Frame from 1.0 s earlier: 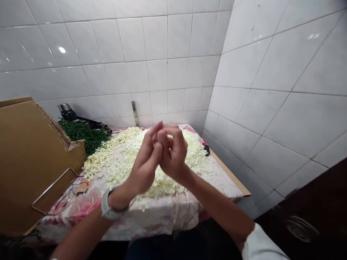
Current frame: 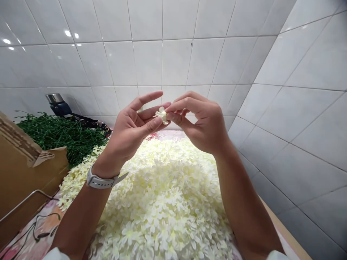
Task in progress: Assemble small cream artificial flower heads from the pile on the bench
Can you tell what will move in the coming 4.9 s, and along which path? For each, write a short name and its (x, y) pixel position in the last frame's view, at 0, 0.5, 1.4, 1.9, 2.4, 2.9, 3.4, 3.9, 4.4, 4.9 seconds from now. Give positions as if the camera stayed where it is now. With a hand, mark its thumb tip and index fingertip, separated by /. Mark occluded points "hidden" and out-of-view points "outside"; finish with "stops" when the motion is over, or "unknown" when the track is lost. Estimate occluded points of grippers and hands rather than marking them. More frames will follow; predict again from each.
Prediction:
cream artificial flower head (stacked petals): (162, 115) (165, 118) (167, 119) (167, 121) (167, 124) (164, 123) (167, 125) (169, 128) (175, 125) (169, 118)
left hand: (168, 118)/(162, 93) (169, 120)/(163, 108) (171, 125)/(170, 106) (167, 123)/(168, 113) (164, 120)/(162, 116) (157, 115)/(161, 115) (168, 122)/(166, 121) (175, 123)/(171, 126) (177, 125)/(172, 119) (186, 130)/(165, 110)
right hand: (169, 114)/(166, 118) (175, 110)/(178, 124) (174, 118)/(178, 122) (176, 119)/(174, 123) (175, 119)/(171, 124) (171, 134)/(174, 130) (172, 129)/(179, 136) (174, 125)/(178, 139) (175, 118)/(184, 127) (169, 114)/(180, 120)

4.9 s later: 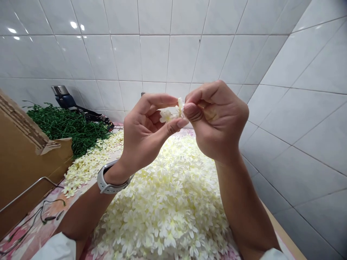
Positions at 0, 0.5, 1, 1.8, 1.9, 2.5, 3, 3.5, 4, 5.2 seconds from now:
cream artificial flower head (stacked petals): (178, 110) (183, 111) (184, 112) (185, 106) (184, 107) (182, 113) (181, 112) (181, 111) (182, 107) (172, 105)
small bunch of cream petal pieces: (165, 115) (161, 114) (157, 114) (152, 118) (152, 119) (152, 119) (151, 119) (149, 118) (152, 121) (148, 117)
left hand: (195, 122)/(174, 103) (185, 120)/(174, 113) (181, 121)/(170, 115) (178, 115)/(187, 98) (184, 122)/(190, 98) (191, 139)/(186, 108) (191, 134)/(181, 108) (181, 129)/(174, 103) (180, 121)/(177, 109) (168, 109)/(167, 108)
right hand: (179, 107)/(188, 113) (187, 109)/(192, 114) (189, 106)/(189, 110) (188, 101)/(190, 103) (188, 102)/(190, 104) (186, 109)/(185, 108) (185, 111)/(183, 109) (186, 109)/(185, 107) (187, 107)/(187, 104) (169, 115)/(175, 111)

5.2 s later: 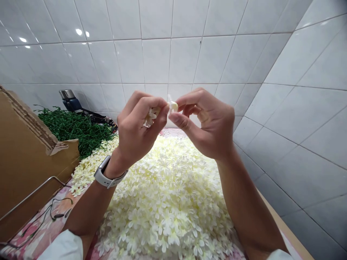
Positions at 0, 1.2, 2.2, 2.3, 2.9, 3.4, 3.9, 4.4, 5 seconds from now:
cream artificial flower head (stacked petals): (172, 106) (165, 97) (168, 108) (168, 108) (167, 112) (167, 114) (165, 116) (172, 107) (176, 108)
small bunch of cream petal pieces: (150, 118) (141, 109) (146, 116) (145, 115) (141, 117) (140, 119) (138, 120) (133, 116) (152, 123)
left hand: (169, 109)/(168, 109) (159, 101)/(157, 105) (170, 118)/(177, 99) (170, 116)/(173, 95) (174, 116)/(170, 96) (176, 120)/(165, 103) (180, 118)/(164, 110) (169, 111)/(153, 103) (188, 128)/(178, 119)
right hand: (170, 116)/(175, 112) (193, 93)/(193, 104) (170, 116)/(173, 115) (171, 116)/(174, 114) (173, 119)/(172, 125) (173, 125)/(172, 128) (170, 128)/(171, 127) (181, 113)/(185, 118) (174, 121)/(179, 120)

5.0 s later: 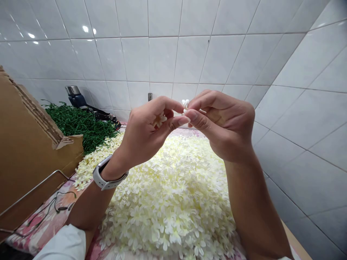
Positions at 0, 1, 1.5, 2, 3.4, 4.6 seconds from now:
cream artificial flower head (stacked petals): (185, 106) (187, 114) (194, 104) (190, 106) (188, 112) (189, 106)
small bunch of cream petal pieces: (160, 121) (153, 119) (155, 122) (157, 125) (156, 130) (151, 125)
left hand: (197, 127)/(186, 118) (184, 115)/(180, 121) (175, 102)/(162, 111) (201, 127)/(190, 117) (189, 120)/(185, 123) (197, 122)/(187, 119)
right hand: (184, 119)/(189, 118) (191, 124)/(195, 123) (204, 105)/(207, 110) (187, 122)/(193, 118) (188, 129)/(191, 124) (190, 119)/(191, 120)

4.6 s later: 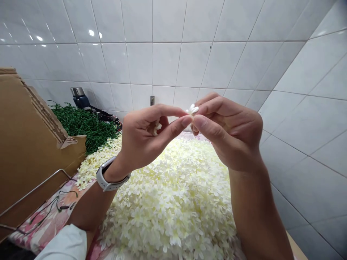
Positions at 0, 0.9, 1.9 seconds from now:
cream artificial flower head (stacked petals): (192, 111) (190, 109) (186, 120)
small bunch of cream petal pieces: (156, 128) (131, 105) (157, 126)
left hand: (200, 126)/(190, 123) (161, 98)/(154, 92) (186, 120)/(183, 128)
right hand: (193, 123)/(194, 124) (198, 118)/(202, 124) (189, 125)/(191, 127)

